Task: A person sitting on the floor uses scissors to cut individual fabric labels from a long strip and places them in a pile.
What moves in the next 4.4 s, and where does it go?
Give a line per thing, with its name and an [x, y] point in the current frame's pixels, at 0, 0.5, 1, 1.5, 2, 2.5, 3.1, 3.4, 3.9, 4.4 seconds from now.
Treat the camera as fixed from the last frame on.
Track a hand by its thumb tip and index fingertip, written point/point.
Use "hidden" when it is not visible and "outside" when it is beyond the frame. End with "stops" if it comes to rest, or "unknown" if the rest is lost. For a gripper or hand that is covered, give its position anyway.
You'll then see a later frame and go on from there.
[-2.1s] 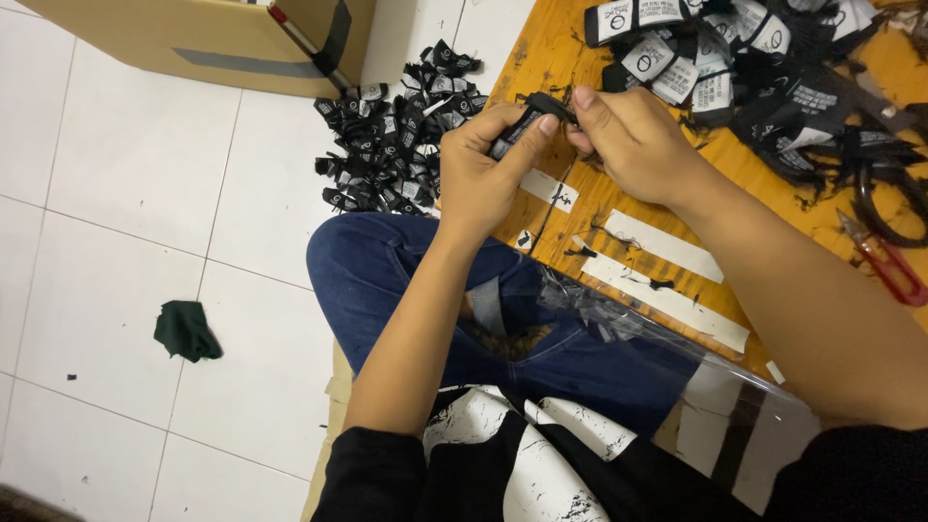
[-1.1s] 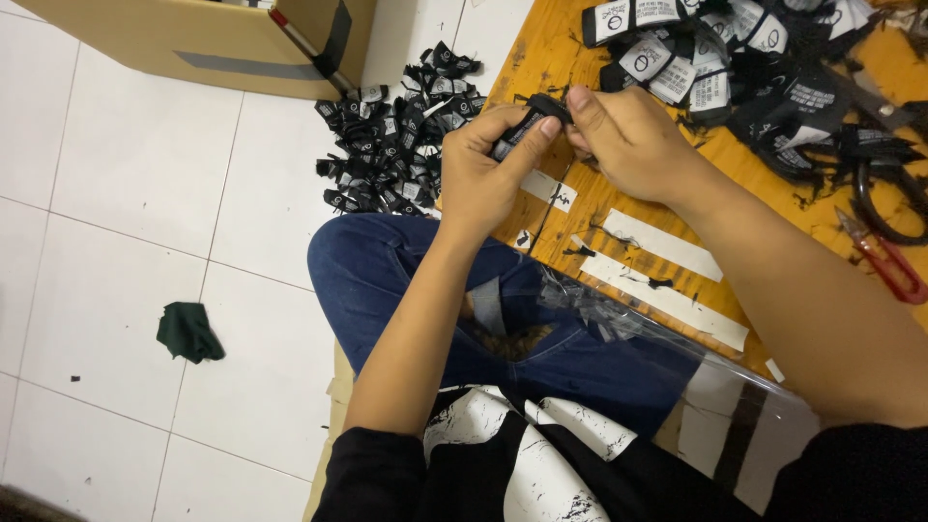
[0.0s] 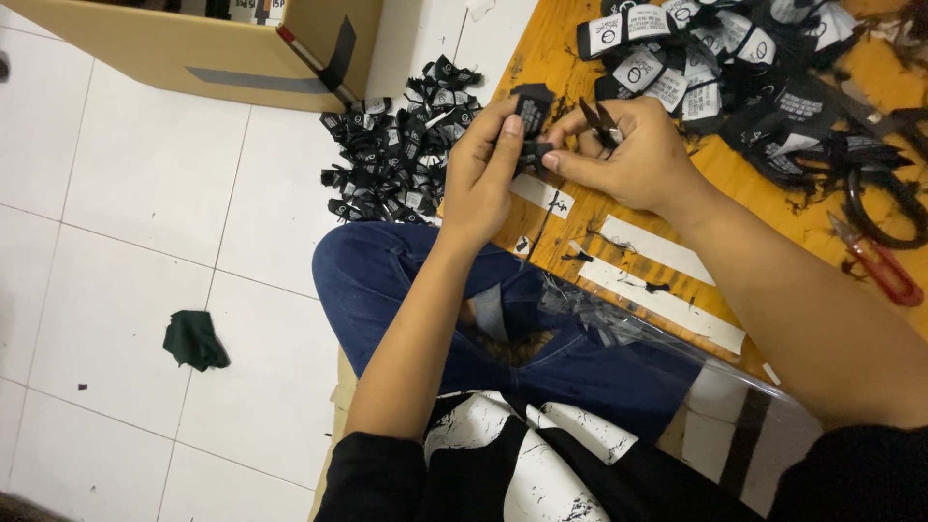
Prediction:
black fabric label with white print: [531, 128] [546, 140] [530, 129] [524, 123] [524, 122] [523, 122] [523, 121] [525, 121] [529, 124] [532, 126]
black thread snips: [603, 129] [618, 97] [595, 123] [567, 129] stops
left hand: [515, 127]/[532, 102] [546, 140]/[501, 80] [536, 133]/[539, 129] [531, 130]/[534, 122] [531, 129]/[535, 122] [531, 127]/[535, 120] [531, 127]/[535, 117] [533, 128]/[536, 119] [537, 129]/[540, 122] [542, 133]/[543, 126]
right hand: [551, 161]/[558, 152] [566, 129]/[573, 122] [615, 93]/[561, 148] [571, 104]/[569, 166] [568, 101]/[577, 169] stops

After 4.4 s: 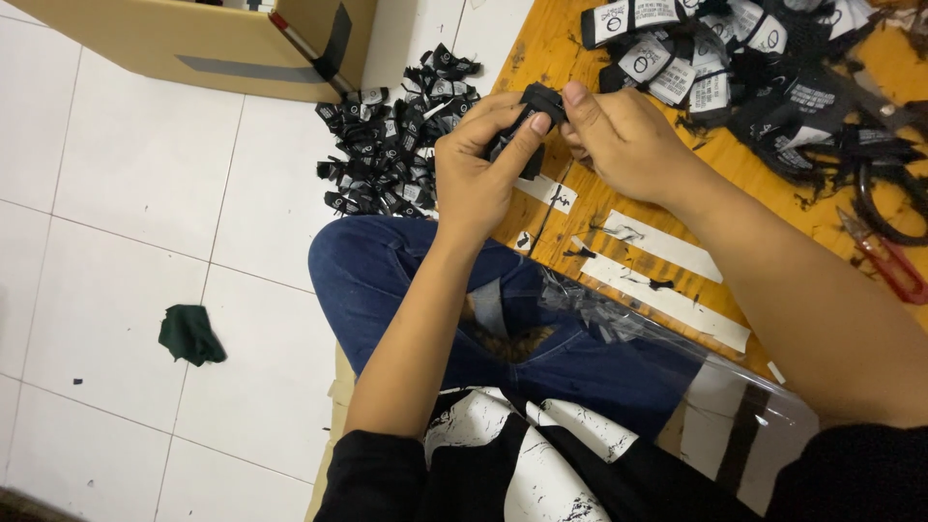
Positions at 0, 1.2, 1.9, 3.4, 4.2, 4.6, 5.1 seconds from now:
black thread snips: [568, 117] [570, 99] [615, 79] [612, 86] [568, 122] stops
left hand: [543, 126]/[543, 119] [536, 122]/[539, 117] [537, 128]/[550, 94] [551, 142]/[554, 138] [532, 126]/[538, 122] stops
right hand: [567, 92]/[582, 162] [584, 75]/[586, 147] [565, 110]/[582, 103] [562, 121]/[563, 114] [572, 99]/[569, 159] [569, 94]/[574, 158] [567, 94]/[575, 161]

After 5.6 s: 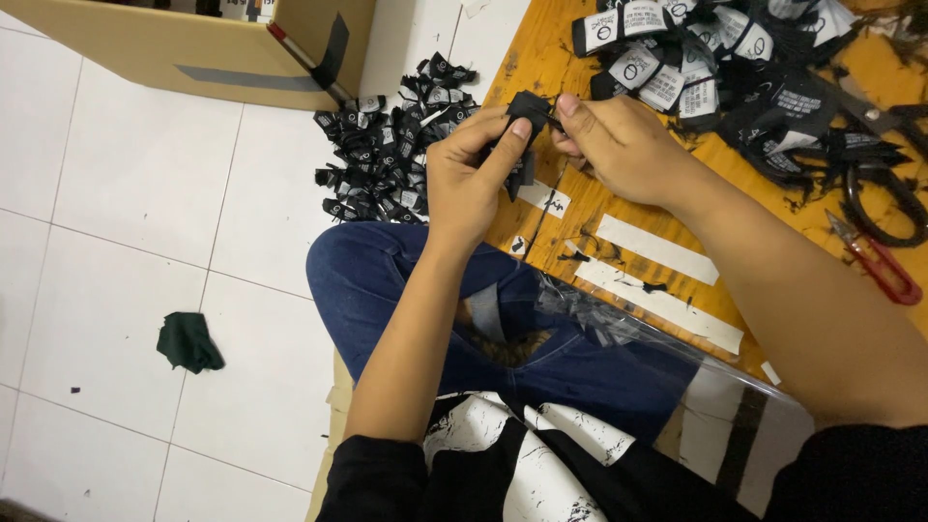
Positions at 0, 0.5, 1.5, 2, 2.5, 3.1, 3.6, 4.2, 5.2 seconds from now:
black thread snips: [560, 126] [560, 124] [559, 125] [561, 126] [561, 126] [561, 126] [561, 126] [559, 128] [592, 115]
left hand: [523, 132]/[532, 127] [520, 131]/[526, 125] [522, 134]/[529, 128] [528, 134]/[537, 132] [530, 136]/[538, 134] [528, 137]/[537, 132] [530, 135]/[535, 132] [534, 137]/[539, 135] [504, 121]/[527, 100]
right hand: [562, 99]/[573, 164] [561, 102]/[573, 164] [562, 102]/[576, 169] [560, 104]/[579, 169] [561, 105]/[577, 170] [560, 104]/[579, 170] [561, 103]/[580, 169] [558, 107]/[580, 171] [547, 154]/[555, 131]

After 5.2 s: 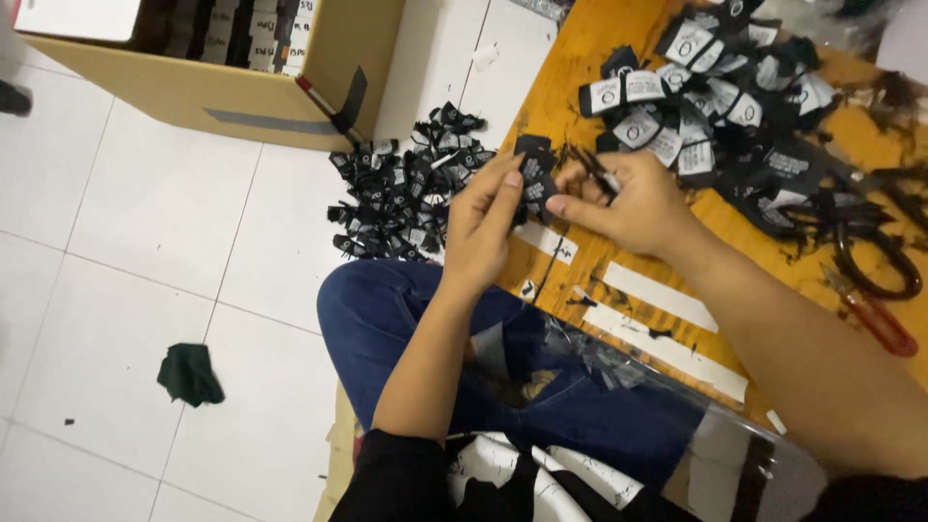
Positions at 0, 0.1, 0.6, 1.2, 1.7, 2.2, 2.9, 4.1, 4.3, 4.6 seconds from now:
black fabric label with white print: [534, 178] [534, 170] [533, 185] [521, 185] [520, 189] [521, 190] [521, 192] [516, 188] [519, 189] [525, 182]
black thread snips: [596, 174] [598, 167] [614, 164] [566, 185] [559, 187] [556, 184] [555, 184] [563, 182] [584, 187] [616, 169]
left hand: [517, 179]/[538, 160] [519, 174]/[532, 151] [547, 193]/[546, 192] [538, 188]/[544, 185] [538, 188]/[544, 189] [538, 189]/[544, 187] [539, 191]/[545, 188] [537, 187]/[540, 182] [535, 182]/[539, 170] [521, 181]/[514, 140]
right hand: [554, 207]/[561, 186] [556, 202]/[560, 183] [562, 185]/[561, 174] [570, 157]/[578, 220] [566, 155]/[583, 222] [560, 151]/[590, 220] [558, 155]/[588, 222] [567, 149]/[584, 218] [548, 214]/[564, 220] [571, 196]/[567, 184]

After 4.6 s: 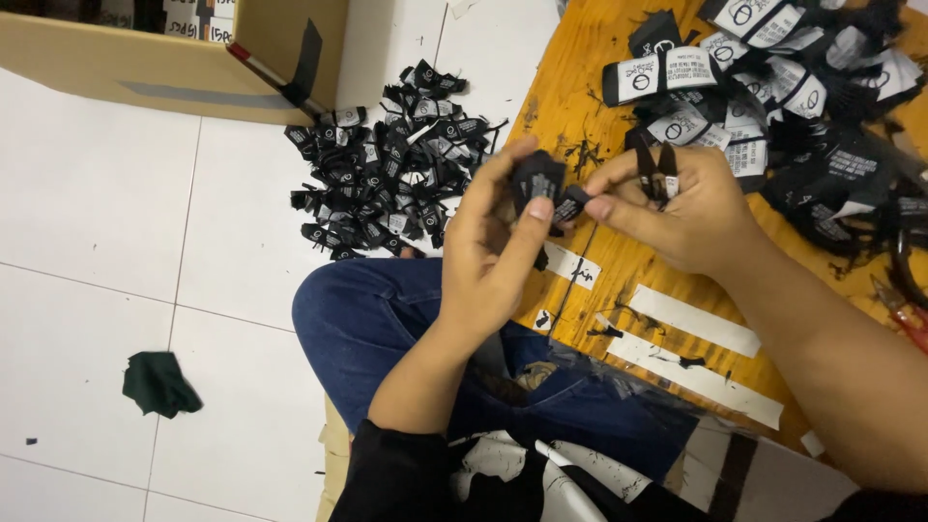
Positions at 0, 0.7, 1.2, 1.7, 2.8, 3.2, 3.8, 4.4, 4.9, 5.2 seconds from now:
black fabric label with white print: [544, 194] [549, 200] [539, 201] [541, 203] [541, 217] [561, 238] [575, 245] [584, 348] [573, 470] [554, 509]
black thread snips: [657, 174] [651, 165] [619, 191] [591, 202] [626, 163] [638, 175] [653, 211] [698, 300] [661, 431] [681, 452]
left hand: [545, 204]/[533, 146] [567, 217]/[578, 210] [550, 206]/[566, 196] [561, 206]/[572, 203] [527, 207]/[481, 115] [544, 222]/[535, 124] [579, 247]/[572, 185] [576, 360]/[586, 337] [569, 491]/[580, 474] [548, 517]/[560, 506]
right hand: [598, 206]/[592, 190] [593, 194]/[589, 187] [654, 156]/[591, 206] [605, 168]/[607, 240] [568, 221]/[579, 175] [573, 217]/[583, 194] [583, 253]/[597, 227] [629, 311]/[633, 296] [596, 446]/[600, 435] [631, 439]/[621, 433]

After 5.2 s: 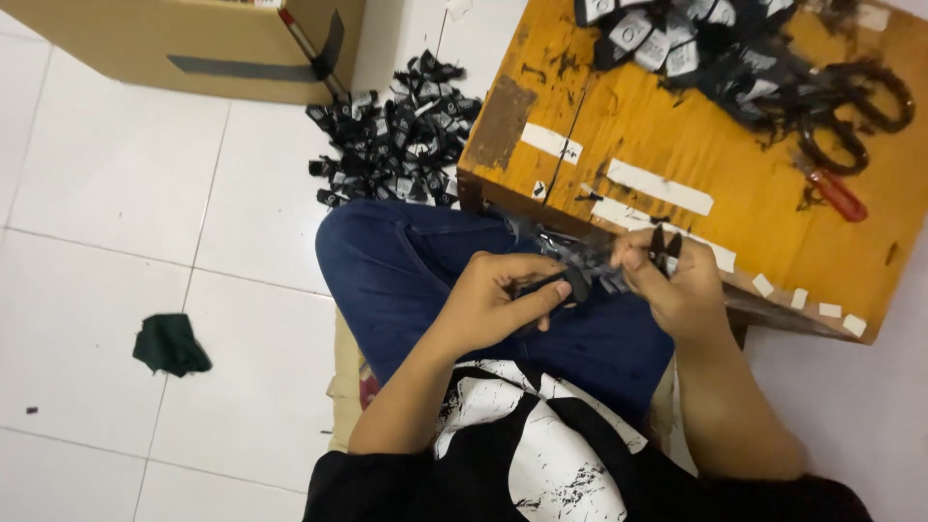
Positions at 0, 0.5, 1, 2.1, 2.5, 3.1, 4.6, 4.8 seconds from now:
black fabric label with white print: [566, 286] [554, 310] [548, 302] [565, 293] [563, 291] [587, 264] [576, 255] [577, 254]
black thread snips: [664, 254] [639, 296] [627, 287] [597, 283] [606, 278] [654, 254] [605, 258] [602, 256]
left hand: [561, 294]/[570, 281] [566, 314]/[577, 309] [561, 302]/[574, 288] [576, 297]/[584, 292] [575, 289]/[586, 284] [564, 282]/[570, 255] [556, 267]/[570, 250] [556, 265]/[568, 248]
right hand: [624, 251]/[615, 257] [584, 303]/[590, 293] [661, 289]/[596, 288] [604, 258]/[600, 293] [633, 246]/[595, 278] [608, 259]/[616, 248] [615, 261]/[602, 269] [614, 258]/[600, 269]

